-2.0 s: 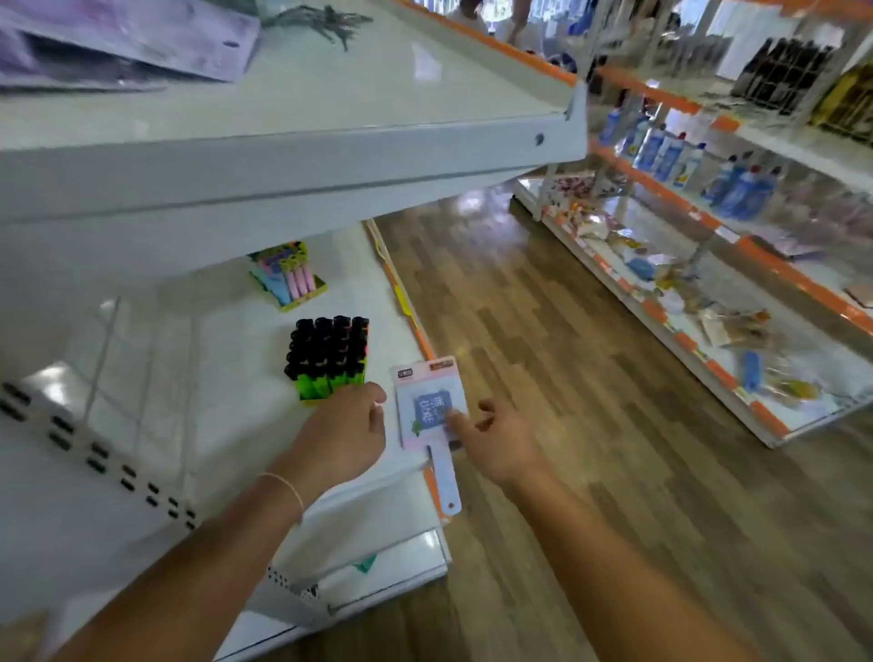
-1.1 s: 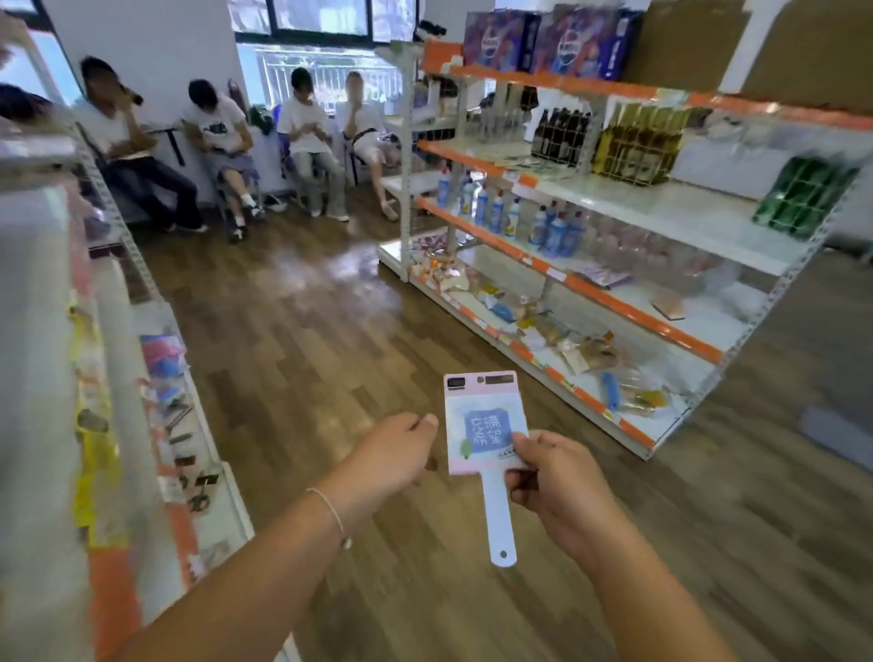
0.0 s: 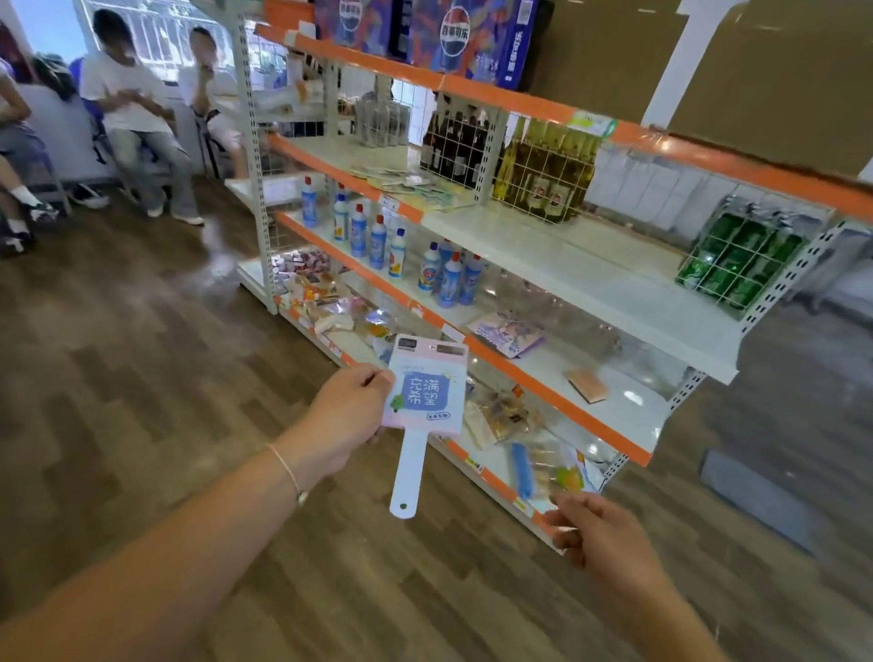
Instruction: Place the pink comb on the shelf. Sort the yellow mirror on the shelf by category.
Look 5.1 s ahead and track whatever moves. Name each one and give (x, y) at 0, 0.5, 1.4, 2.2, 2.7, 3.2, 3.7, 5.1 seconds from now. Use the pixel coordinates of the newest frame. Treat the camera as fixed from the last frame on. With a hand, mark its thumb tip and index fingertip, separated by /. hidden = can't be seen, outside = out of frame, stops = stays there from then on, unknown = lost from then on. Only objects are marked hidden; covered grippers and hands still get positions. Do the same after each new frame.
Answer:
blue-label paddle comb in pink packet: (426, 393) (389, 286) (329, 192) (332, 167) (342, 153) (332, 147) (323, 149) (323, 146)
left hand: (388, 367)/(397, 394) (364, 267)/(368, 289) (313, 181)/(317, 192) (318, 157)/(320, 166) (331, 146)/(329, 148) (325, 141)/(320, 141) (317, 140)/(317, 143) (356, 151)/(351, 154)
right hand: (557, 503)/(547, 512) (462, 297)/(455, 299) (399, 206)/(405, 204) (376, 193)/(383, 195) (363, 158)/(372, 165) (343, 161)/(344, 165) (332, 165)/(331, 164) (370, 164)/(375, 164)

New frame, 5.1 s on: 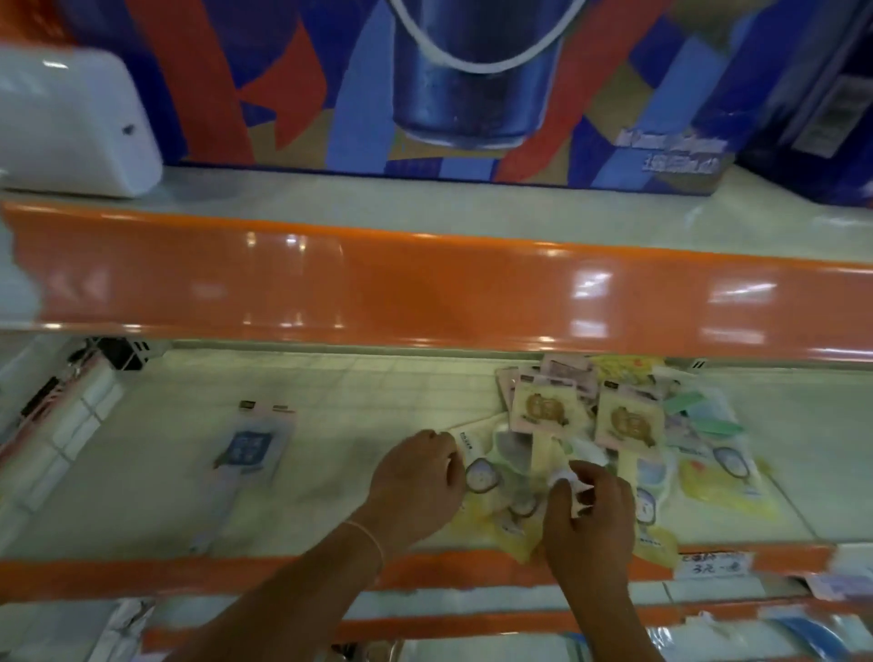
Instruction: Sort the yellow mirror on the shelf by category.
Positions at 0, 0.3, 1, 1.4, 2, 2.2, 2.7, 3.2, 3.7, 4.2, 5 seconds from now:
cream paddle comb with brown picture: (544, 410) (544, 410) (356, 395) (266, 430) stops
green mirror in yellow packet: (491, 464) (491, 464) (491, 464) (491, 464) (475, 469) (473, 461) (481, 481) (709, 525) outside outside outside
left hand: (459, 449)/(447, 466) (560, 454)/(528, 446) (344, 467)/(321, 450) (245, 479)/(232, 477) (422, 456)/(410, 441) (450, 465)/(442, 433) (463, 444)/(459, 469) (608, 488)/(612, 489) (785, 450)/(773, 449) (781, 469)/(754, 467) (723, 473)/(699, 449)
right hand: (563, 480)/(570, 466) (587, 469)/(586, 452) (540, 452)/(562, 433) (534, 450)/(554, 440) (509, 475)/(556, 459) (505, 489)/(544, 467) (536, 503)/(559, 500) (677, 507)/(653, 510) (860, 498)/(858, 470) (834, 461)/(838, 431) (731, 447)/(746, 431)

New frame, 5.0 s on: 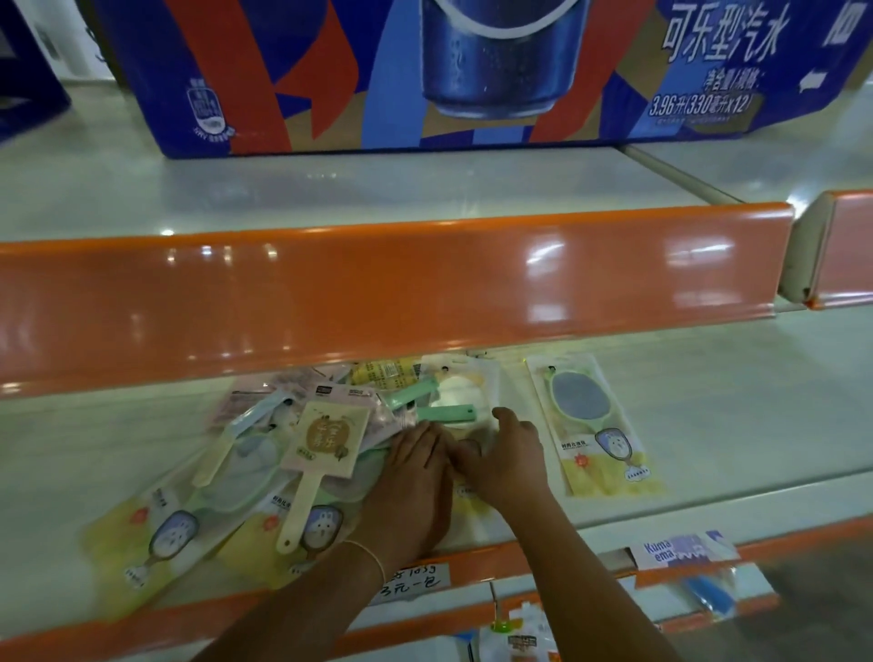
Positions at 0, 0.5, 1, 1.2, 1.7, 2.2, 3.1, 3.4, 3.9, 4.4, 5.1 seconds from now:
cream paddle comb with brown picture: (327, 437) (327, 437) (327, 437) (327, 437) (327, 437) (327, 437) (296, 445) (285, 452) (191, 460) (11, 500) outside
yellow mirror in yellow packet: (464, 430) (479, 436) (543, 450) (542, 449) (583, 427) (580, 425) (593, 419) stops
left hand: (445, 470)/(443, 443) (441, 455)/(432, 441) (503, 415)/(512, 438) (503, 416)/(507, 439) (543, 425)/(552, 435) (493, 448)/(479, 449) (321, 504)/(281, 473) (281, 492)/(259, 439) (170, 519)/(169, 475) outside outside
right hand: (453, 440)/(493, 416) (492, 446)/(510, 403) (564, 453)/(574, 412) (558, 448)/(583, 411) (576, 446)/(599, 416) (582, 431)/(592, 400) (354, 466)/(356, 447) (329, 474)/(340, 462) (209, 497)/(218, 496) (3, 536)/(23, 518) outside

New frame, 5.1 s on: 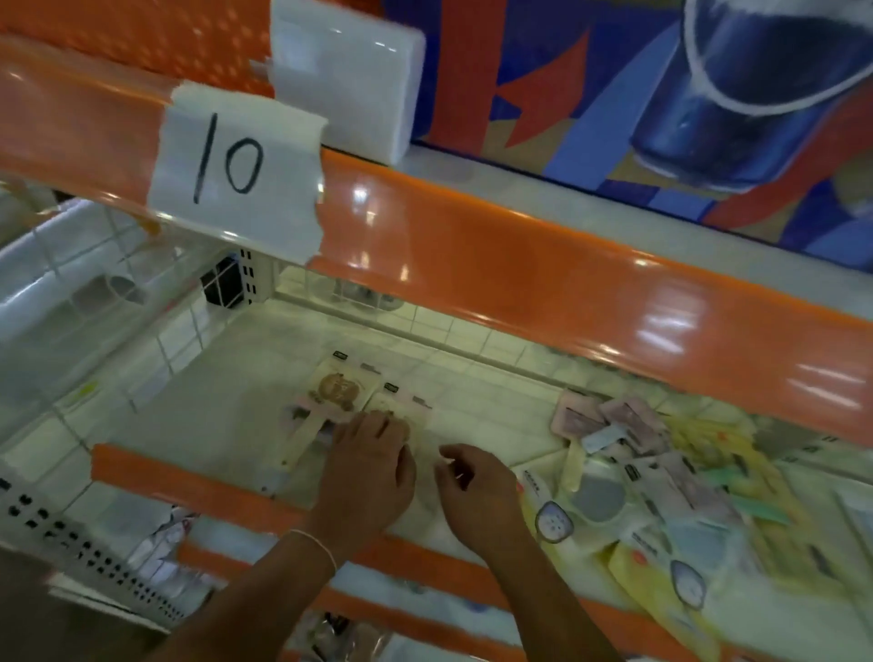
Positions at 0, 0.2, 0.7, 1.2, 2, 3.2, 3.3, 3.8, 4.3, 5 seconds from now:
green-handled comb in pink packet: (675, 489) (675, 489) (675, 489) (694, 500) (669, 531) (470, 439) (427, 421) (368, 397) (361, 398) (361, 398)
left hand: (401, 451)/(397, 449) (466, 455)/(465, 449) (640, 469)/(627, 458) (709, 502)/(683, 458) (684, 478)/(667, 447) (454, 442)/(446, 421) (411, 422)/(407, 406) (355, 427)/(331, 390) (516, 439)/(506, 419) (723, 522)/(715, 496)
right hand: (439, 458)/(438, 445) (523, 471)/(520, 458) (685, 536)/(686, 518) (723, 532)/(714, 534) (712, 499)/(693, 500) (547, 455)/(534, 475) (531, 461)/(523, 467) (499, 471)/(494, 467) (595, 504)/(589, 496) (784, 530)/(778, 508)

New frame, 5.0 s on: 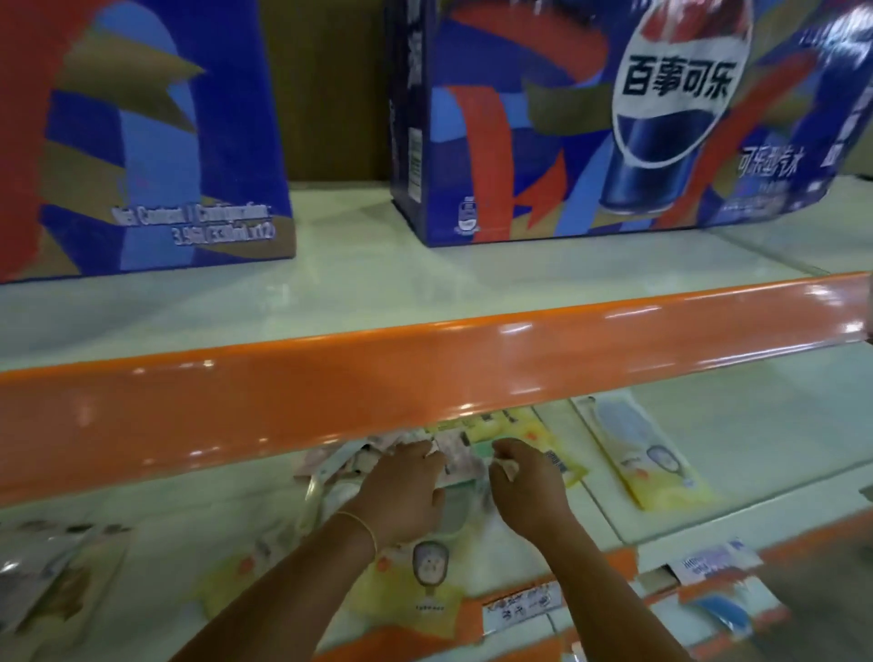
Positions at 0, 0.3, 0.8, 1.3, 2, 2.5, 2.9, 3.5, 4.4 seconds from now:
green-handled comb in pink packet: (454, 457) (457, 456) (500, 435) (390, 460) (41, 561) (17, 585) (10, 589) stops
blue-handled comb in pink packet: (366, 428) (366, 428) (366, 428) (366, 428) (366, 428) (366, 428) (366, 428) (366, 428) (421, 464)
left hand: (442, 484)/(441, 460) (447, 481)/(449, 468) (458, 455)/(452, 450) (372, 465)/(371, 488) (3, 575)/outside outside (170, 525)/(159, 551) (344, 459)/(331, 449) (409, 525)/(404, 542)
right hand: (494, 460)/(493, 441) (500, 462)/(487, 447) (523, 460)/(531, 477) (400, 496)/(418, 518) (161, 600)/(176, 575) (175, 602)/(184, 593) (271, 565)/(277, 542) (386, 528)/(387, 515) (437, 479)/(432, 498)

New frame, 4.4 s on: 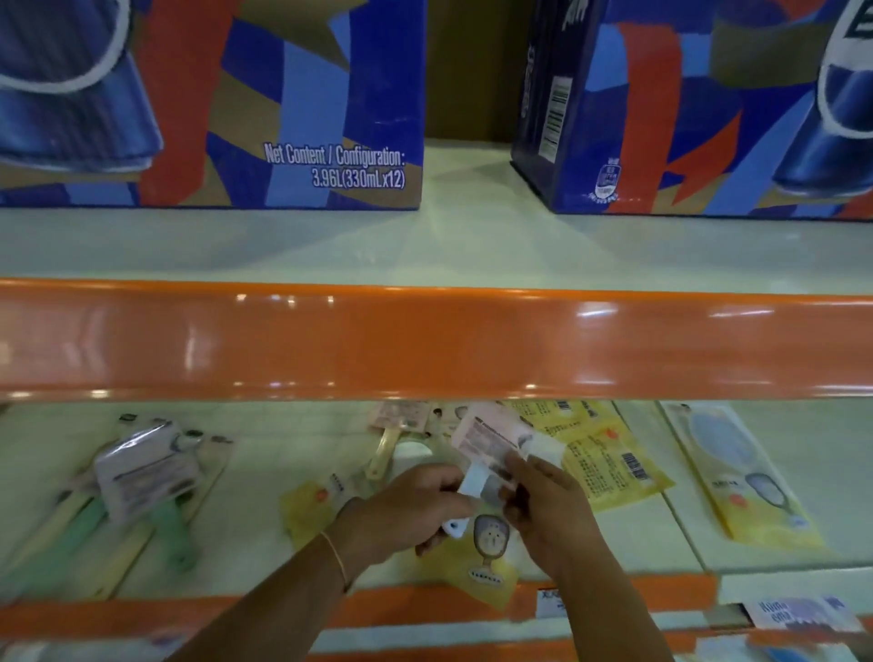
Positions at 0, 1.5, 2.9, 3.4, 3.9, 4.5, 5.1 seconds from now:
blue-handled comb in pink packet: (492, 440) (128, 470) (117, 473) (117, 473) hidden hidden hidden
cream-handled comb in pink packet: (401, 415) (401, 415) (403, 418) (330, 416) (152, 439) (136, 453) (127, 458)
left hand: (476, 496)/(468, 510) (91, 468)/(69, 472) (365, 434)/(371, 460) (299, 430)/(309, 442) (117, 460)/(132, 462) (99, 474)/(93, 475) (313, 466)/(320, 449)
right hand: (508, 457)/(501, 475) (271, 498)/(260, 496) (412, 476)/(396, 480) (343, 491)/(337, 504) (217, 503)/(216, 510) (211, 508)/(203, 503) (384, 496)/(382, 482)

